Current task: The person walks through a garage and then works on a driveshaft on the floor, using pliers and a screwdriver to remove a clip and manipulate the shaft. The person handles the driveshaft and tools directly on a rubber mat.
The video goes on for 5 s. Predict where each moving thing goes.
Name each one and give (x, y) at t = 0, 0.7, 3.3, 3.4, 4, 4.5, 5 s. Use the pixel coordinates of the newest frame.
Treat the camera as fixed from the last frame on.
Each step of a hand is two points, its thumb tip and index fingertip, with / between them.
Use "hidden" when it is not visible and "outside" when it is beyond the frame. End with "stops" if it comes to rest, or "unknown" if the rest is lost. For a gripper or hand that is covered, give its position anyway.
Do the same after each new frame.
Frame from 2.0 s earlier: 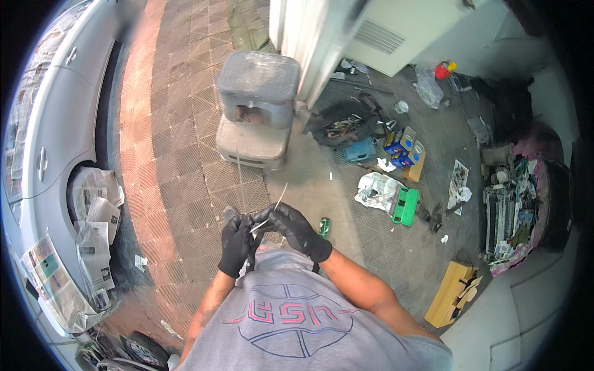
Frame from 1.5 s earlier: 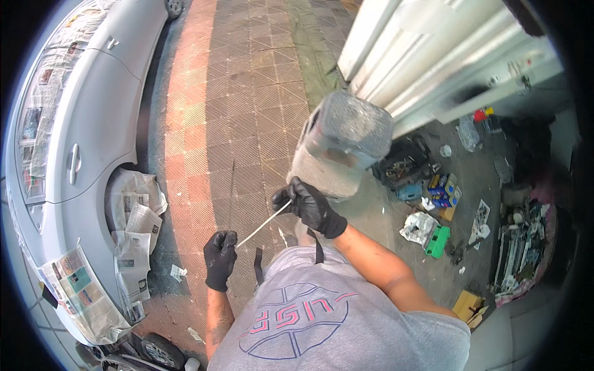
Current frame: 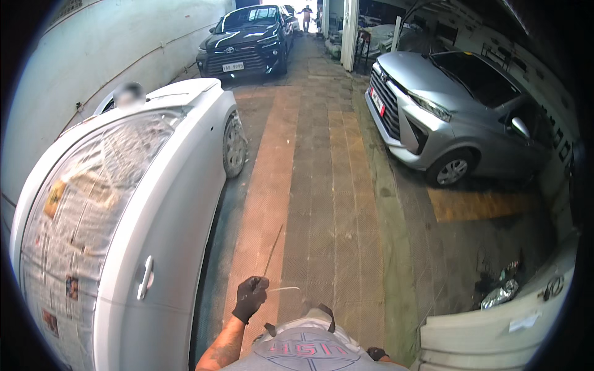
thin metal clamp band: (273, 250) (281, 127) (303, 44) (303, 43) (307, 35) (300, 35) (305, 29)
thin metal clamp band: (282, 288) (288, 140) (309, 46) (309, 45) (311, 36) (304, 36) (308, 30)
left hand: (267, 282)/(266, 285) (276, 138)/(275, 142) (304, 44)/(304, 46) (304, 44)/(304, 45) (307, 36)/(307, 37) (301, 36)/(302, 37) (305, 29)/(305, 30)
right hand: (365, 353)/(367, 354) (354, 232)/(354, 234) (335, 63)/(335, 65) (336, 57)/(336, 58) (330, 63)/(331, 65) (327, 43)/(327, 44) (325, 49)/(325, 50)

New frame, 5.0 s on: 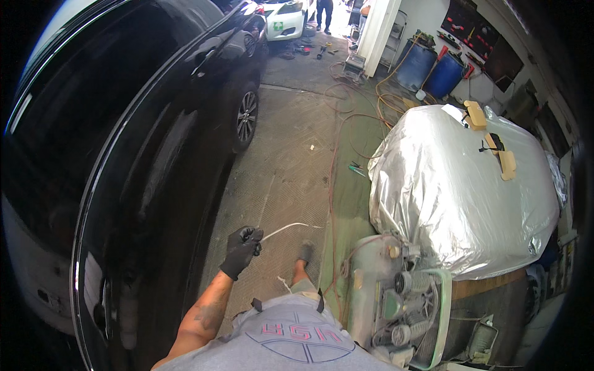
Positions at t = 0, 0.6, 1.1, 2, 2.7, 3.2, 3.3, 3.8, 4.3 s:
thin metal clamp band: (263, 210) (269, 125) (302, 63) (320, 29) (295, 57) (313, 30) (314, 28) hidden hidden
thin metal clamp band: (286, 226) (284, 136) (312, 69) (323, 35) (350, 30) (345, 22) (344, 23) (337, 35) (330, 47)
left hand: (260, 231)/(259, 241) (270, 136)/(271, 142) (302, 67)/(301, 71) (319, 29)/(319, 33) (297, 58)/(298, 59) (316, 31)/(316, 32) (317, 29)/(318, 31) (331, 32)/(330, 33) (332, 56)/(331, 57)
right hand: (340, 337)/(340, 337) (374, 165)/(371, 167) (359, 167)/(359, 169) (327, 38)/(325, 40) (352, 30)/(353, 31) (347, 22)/(346, 23) (346, 22)/(345, 24) (338, 20)/(337, 21) (329, 46)/(330, 47)

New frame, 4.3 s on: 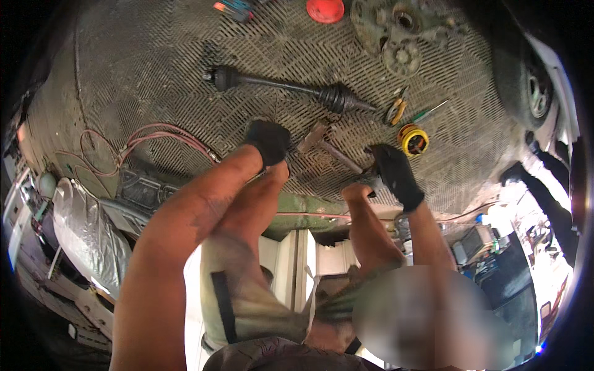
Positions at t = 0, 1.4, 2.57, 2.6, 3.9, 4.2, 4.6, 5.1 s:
thin metal clamp band: (365, 154) (360, 131) (329, 103) (331, 104) (333, 107) (331, 108) (329, 108) (336, 107)
left hand: (278, 148)/(278, 145) (312, 97)/(304, 89) (326, 61)/(334, 59) (327, 62)/(334, 60) (332, 68)/(333, 62) (335, 74)/(334, 69) (329, 66)/(329, 63) (328, 60)/(328, 56)
right hand: (373, 150)/(368, 155) (360, 147)/(357, 140) (328, 109)/(323, 109) (328, 110)/(322, 110) (327, 115)/(327, 111) (331, 117)/(329, 111) stops

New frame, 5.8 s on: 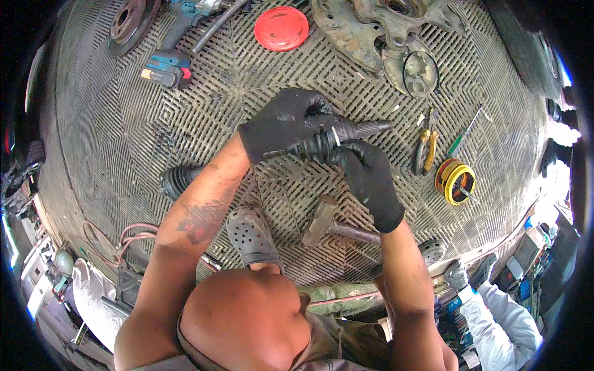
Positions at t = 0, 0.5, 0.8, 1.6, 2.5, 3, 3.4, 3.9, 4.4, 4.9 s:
thin metal clamp band: hidden hidden hidden hidden (291, 184) (293, 180) (297, 167) (291, 153) (287, 161) (292, 167)
thin metal clamp band: (336, 137) (344, 174) (365, 182) (390, 181) (336, 163) (319, 164) (307, 156) (304, 156) stops
black driveshaft with rubber boots: (292, 150) (292, 150) (292, 150) (269, 132) (252, 143) stops
left hand: (329, 125)/(323, 117) (314, 186)/(315, 176) (298, 173)/(292, 149) (281, 144)/(275, 122) (291, 190)/(281, 189) (285, 187)/(281, 180) (295, 170)/(292, 160) (292, 160)/(285, 138) (286, 160)/(279, 144) (288, 162)/(281, 147)
right hand: (340, 154)/(339, 152) (355, 200)/(353, 192) (377, 198)/(373, 193) (420, 213)/(422, 207) (347, 168)/(346, 160) (330, 171)/(329, 163) (321, 166)/(320, 158) (313, 170)/(313, 163) (308, 171)/(298, 178) (309, 168)/(296, 174)

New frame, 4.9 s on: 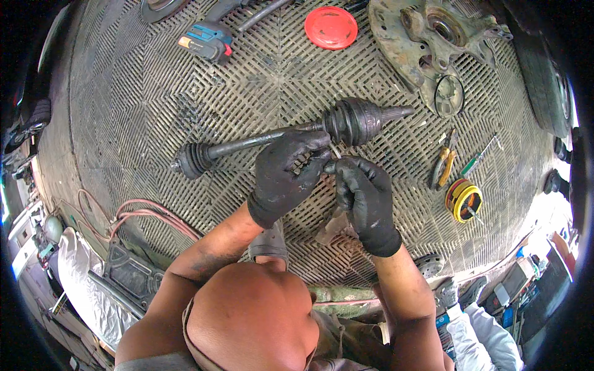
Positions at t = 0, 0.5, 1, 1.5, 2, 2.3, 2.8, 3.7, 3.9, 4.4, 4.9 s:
thin metal clamp band: (328, 162) (327, 177) (324, 170) (323, 179) (325, 174) (322, 180) (322, 184) (331, 176) (328, 176) (326, 171) (333, 172)
thin metal clamp band: (336, 152) (339, 155) (335, 171) (332, 180) (334, 177) (332, 182) (334, 184) (342, 177) stops
left hand: (323, 156)/(321, 140) (328, 157)/(335, 141) (319, 181)/(331, 162) (321, 191)/(331, 176) (324, 187)/(333, 167) (321, 197)/(334, 176) (325, 198)/(332, 181) (333, 185)/(337, 169) (329, 188)/(335, 172) (327, 179)/(332, 167) (322, 184)/(331, 169)
right hand: (343, 165)/(329, 169) (348, 166)/(334, 171) (345, 178)/(336, 180) (337, 188)/(330, 191) (345, 184)/(334, 188) (345, 187)/(336, 197) (342, 190)/(337, 200) (351, 179)/(340, 189) (345, 181)/(337, 194) (360, 177)/(354, 149) (379, 173)/(385, 139)

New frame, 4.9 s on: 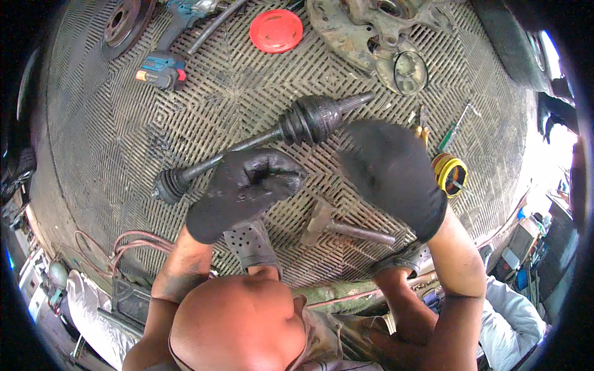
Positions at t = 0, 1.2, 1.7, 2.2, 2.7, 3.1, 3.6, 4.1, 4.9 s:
thin metal clamp band: (297, 174) (301, 177) (306, 180) (302, 176) (291, 159) (291, 159) hidden hidden (294, 135)
thin metal clamp band: (306, 174) (308, 177) (312, 177) (306, 169) (296, 148) (295, 150) hidden hidden (312, 125)
yellow-handled pliers: (421, 132) (344, 184) (355, 201) (339, 193) (316, 184) (314, 181) (299, 155) (292, 145) (413, 149)
left hand: (288, 189)/(295, 172) (303, 190)/(304, 188) (305, 193)/(313, 189) (296, 188)/(303, 189) (293, 170)/(304, 167) (289, 166)/(297, 167) (286, 122)/(292, 138) (283, 120)/(283, 118) (295, 105)/(312, 107)
right hand: (348, 166)/(348, 130) (359, 202)/(345, 185) (356, 221)/(350, 214) (339, 223)/(329, 219) (318, 221)/(311, 220) (317, 217)/(309, 217) (296, 186)/(289, 188) (283, 167)/(277, 168) (318, 152)/(323, 123)

